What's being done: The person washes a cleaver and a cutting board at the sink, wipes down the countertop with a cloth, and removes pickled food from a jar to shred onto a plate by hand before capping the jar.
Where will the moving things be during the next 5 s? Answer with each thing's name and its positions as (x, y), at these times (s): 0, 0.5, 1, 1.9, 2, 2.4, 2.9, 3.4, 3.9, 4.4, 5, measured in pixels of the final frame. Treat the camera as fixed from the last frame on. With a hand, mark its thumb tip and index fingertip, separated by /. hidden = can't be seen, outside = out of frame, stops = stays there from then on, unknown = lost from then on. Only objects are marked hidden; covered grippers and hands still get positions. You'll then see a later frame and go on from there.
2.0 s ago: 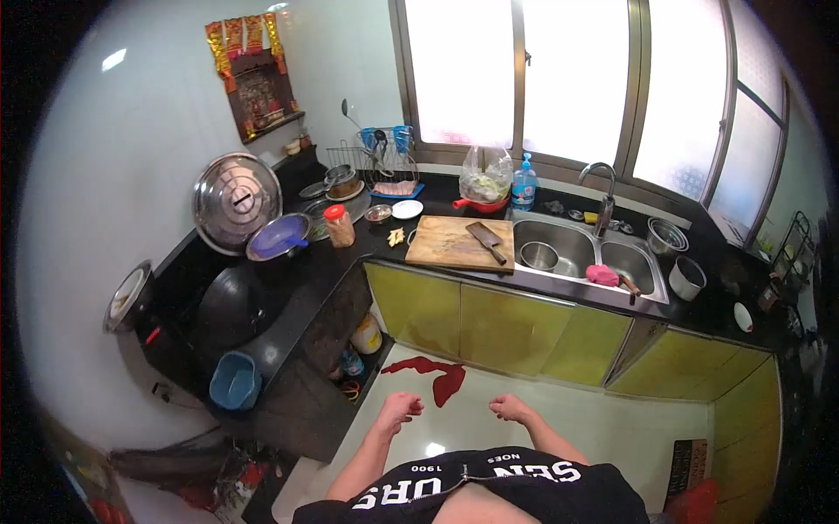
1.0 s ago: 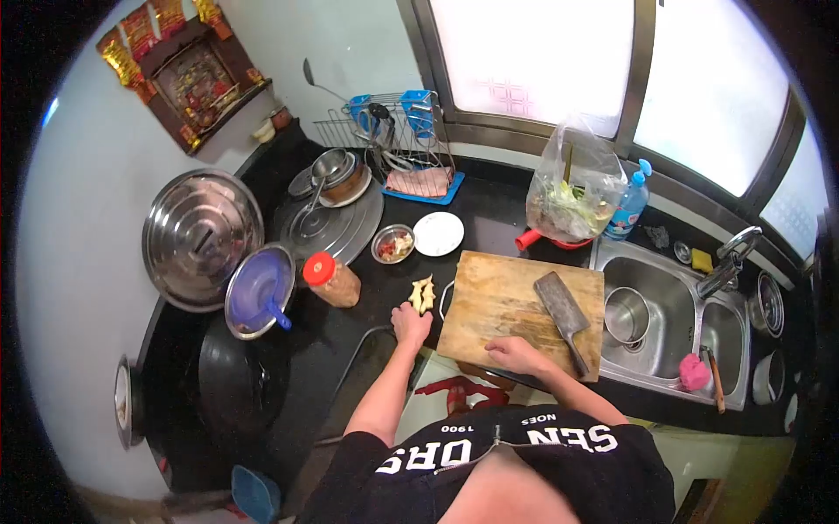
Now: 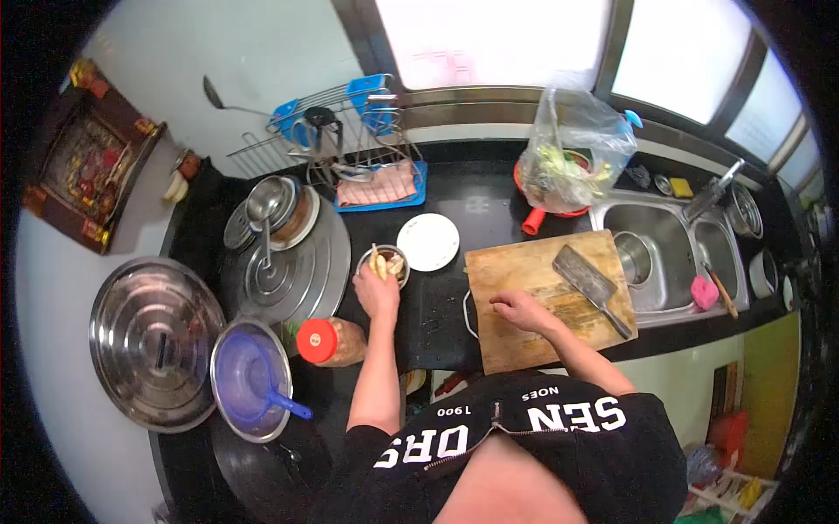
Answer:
steel cleaver: (587, 282) (585, 279) (586, 285) (680, 245) (680, 236) (670, 241) (637, 235) (665, 230) (668, 256) (675, 251) (446, 37)
left hand: (390, 273)/(370, 265) (465, 307)/(460, 306) (494, 313)/(479, 308) (644, 290)/(641, 288) (641, 288)/(638, 288) (634, 278)/(631, 279) (624, 290)/(623, 291) (628, 290)/(625, 292) (629, 296)/(625, 298) (629, 300)/(623, 299) (489, 345)/(486, 342)
right hand: (501, 305)/(496, 299) (619, 323)/(627, 314) (623, 334)/(630, 330) (725, 257)/(725, 246) (723, 247)/(724, 237) (715, 250)/(717, 241) (687, 240)/(688, 236) (705, 242)/(707, 250) (711, 257)/(714, 262) (729, 245)/(726, 242) (585, 16)/(568, 15)

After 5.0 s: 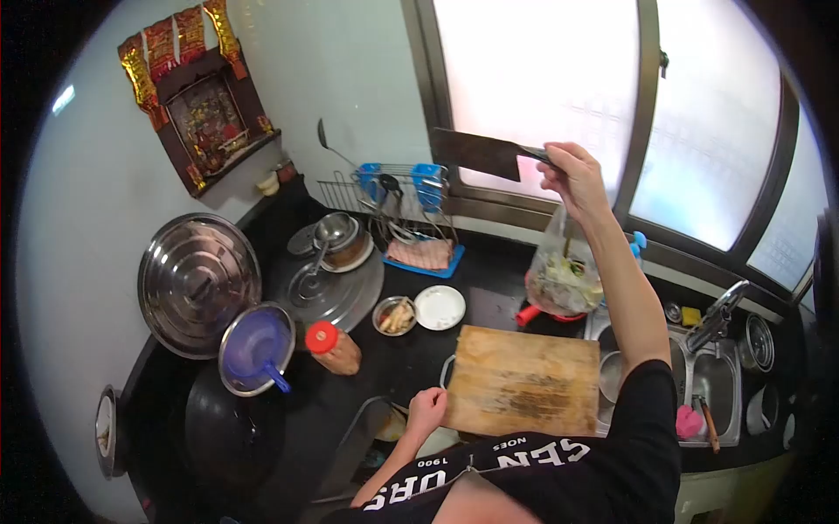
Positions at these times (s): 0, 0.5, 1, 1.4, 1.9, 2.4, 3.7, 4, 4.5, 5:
steel cleaver: (482, 153) (404, 153) (393, 178) stops
wooden cutting board: (523, 383) (523, 383) (523, 383) (523, 385) (525, 387) (603, 380) (630, 343) (643, 342) (659, 334) (665, 339)
chrome faucet lever: (715, 340) (715, 340) (715, 340) (715, 340) (715, 340) (715, 340) (715, 340) (715, 340) (715, 340) (729, 326)
left hand: (447, 394)/(448, 393) (379, 397)/(382, 397) (381, 388)/(385, 388) (437, 377)/(435, 372) (459, 402)/(459, 401) (614, 379)/(617, 371) (688, 296)/(691, 294) (687, 299)/(690, 304) (684, 294)/(687, 289) (691, 312)/(693, 307)
right hand: (557, 148)/(550, 147) (413, 125)/(416, 127) (390, 151)/(391, 152) (577, 345)/(578, 353) (612, 387)/(613, 393) (673, 384)/(669, 384) (667, 341)/(656, 348) (675, 338)/(659, 336) (694, 355)/(684, 365) (738, 330)/(732, 328)

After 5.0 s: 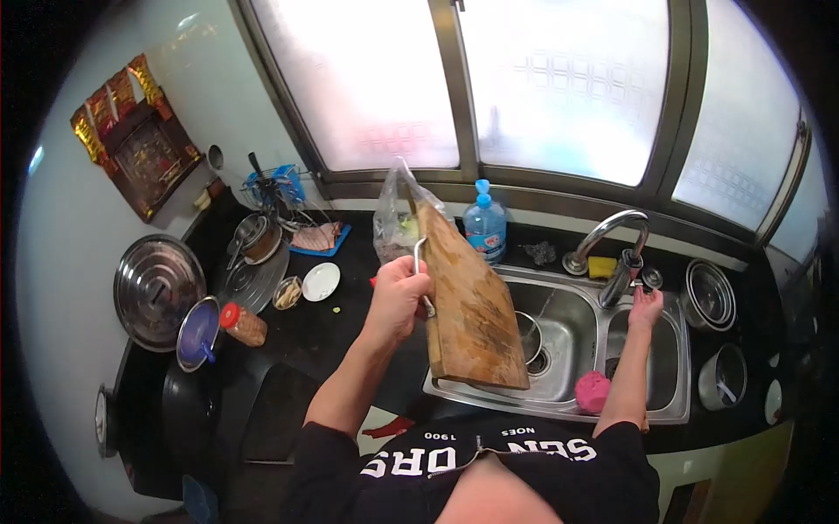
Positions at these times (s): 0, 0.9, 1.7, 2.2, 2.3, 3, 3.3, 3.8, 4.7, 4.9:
wooden cutting board: (469, 308) (425, 217) (311, 173) (304, 175) (305, 177) (313, 183) stops
pink cloth: (593, 392) (593, 392) (593, 392) (593, 392) (593, 392) (593, 392) (593, 392) (590, 384) (404, 343) (352, 322)
left hand: (434, 283)/(433, 277) (273, 241)/(268, 224) (274, 341)/(279, 340) (276, 350)/(281, 348) (278, 351)/(283, 349) (288, 340)/(294, 339) (319, 337)/(325, 338) (404, 366)/(412, 367) (380, 339)/(401, 339) (335, 329)/(335, 321)
right hand: (658, 290)/(652, 287) (522, 278)/(525, 264) (360, 169)/(372, 166) (340, 169)/(347, 166) (338, 172)/(345, 169) (316, 218)/(331, 192) (397, 285)/(408, 261) (591, 393)/(604, 394) (383, 362)/(378, 354) (361, 361)/(355, 349)

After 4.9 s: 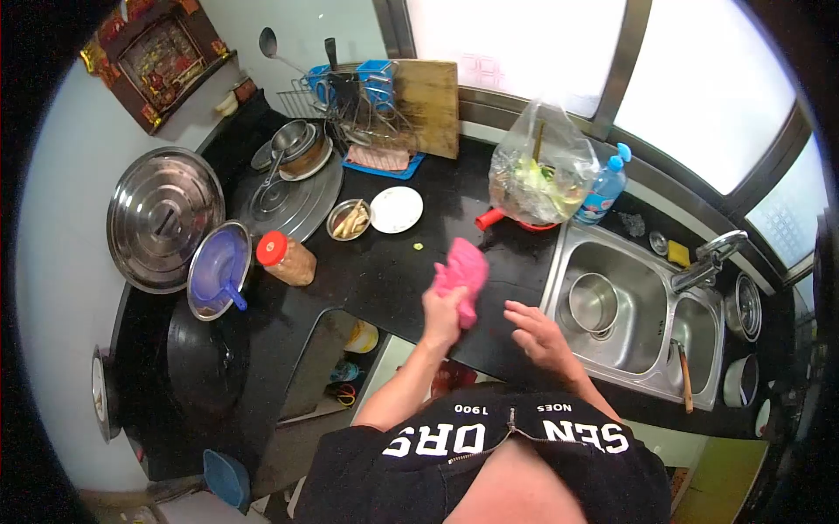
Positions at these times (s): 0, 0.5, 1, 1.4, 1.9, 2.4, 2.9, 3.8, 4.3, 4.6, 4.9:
pink cloth: (463, 276) (342, 277) (527, 268) (564, 280) (649, 294) (661, 288) (632, 288) (639, 301) (653, 296) (654, 299) (668, 303)
left hand: (468, 289)/(466, 277) (370, 272)/(341, 265) (543, 292)/(544, 264) (578, 285)/(580, 279) (662, 285)/(659, 281) (671, 275)/(669, 276) (646, 272)/(648, 271) (659, 279)/(653, 284) (670, 275)/(668, 275) (675, 279)/(674, 279) (688, 279)/(687, 282)
right hand: (519, 333)/(512, 318) (536, 325)/(528, 320) (568, 358)/(562, 355) (609, 372)/(601, 369) (707, 298)/(718, 289) (678, 296)/(684, 289) (649, 275)/(648, 276) (698, 296)/(706, 290) (690, 304)/(704, 296) (717, 293)/(715, 293) (698, 293)/(684, 289)

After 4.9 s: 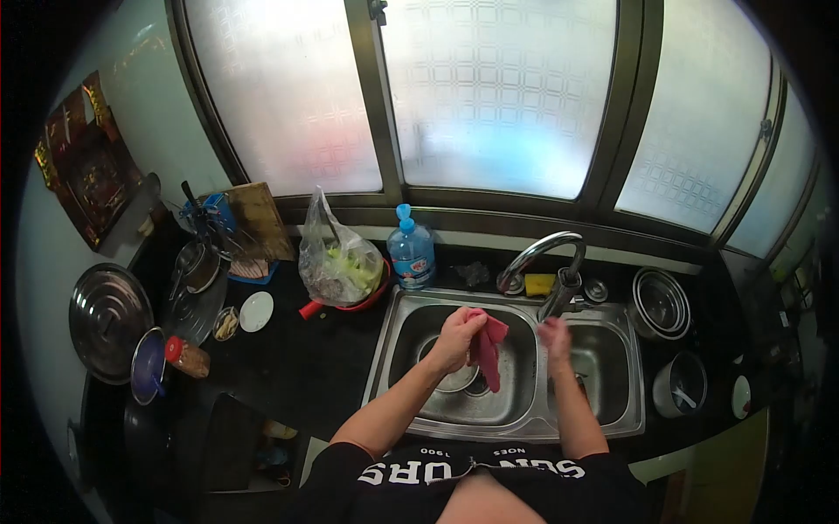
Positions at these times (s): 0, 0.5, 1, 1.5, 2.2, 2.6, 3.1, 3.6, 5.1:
pink cloth: (488, 347) (465, 367) (453, 375) (446, 367) (436, 357) (416, 368) (340, 378) (352, 401) (343, 387)
left hand: (487, 316)/(491, 318) (479, 396)/(476, 389) (465, 355)/(471, 334) (483, 346)/(480, 347) (436, 354)/(434, 353) (392, 357)/(403, 343) (347, 348)/(365, 355) (349, 366)/(346, 352) (292, 333)/(293, 330)
right hand: (565, 318)/(550, 319) (502, 358)/(464, 361) (449, 381)/(436, 378) (459, 378)/(460, 379) (447, 370)/(456, 355) (452, 346)/(442, 353) (358, 350)/(342, 362) (381, 374)/(371, 369) (337, 412)/(334, 390)

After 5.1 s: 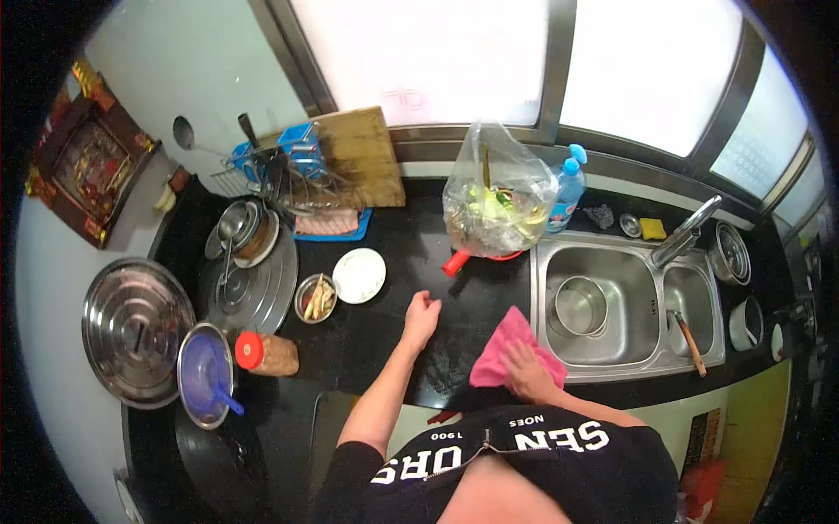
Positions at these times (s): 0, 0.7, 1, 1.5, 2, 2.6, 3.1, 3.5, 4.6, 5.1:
pink cloth: (514, 351) (421, 302) (401, 262) (523, 248) (528, 301) (627, 376) (667, 315) (658, 282) (669, 358) (669, 358)
red scoop with bag of scraps: (497, 200) (501, 194) (484, 178) (472, 172) (500, 197) (505, 204) stops
left hand: (440, 299)/(433, 294) (483, 272)/(477, 274) (467, 265)/(464, 265) (462, 257)/(458, 256) (487, 274)/(484, 274) (453, 274)/(450, 283) (448, 333)/(459, 336) (479, 354)/(482, 351) (374, 369)/(379, 365) (316, 365)/(322, 360)
right hand: (509, 381)/(505, 356) (412, 328)/(405, 307) (404, 276)/(408, 252) (478, 241)/(497, 219) (510, 314)/(536, 291) (617, 388)/(630, 366) (663, 316)/(672, 303) (658, 286)/(661, 273) (538, 358)/(535, 341) (392, 339)/(390, 332)

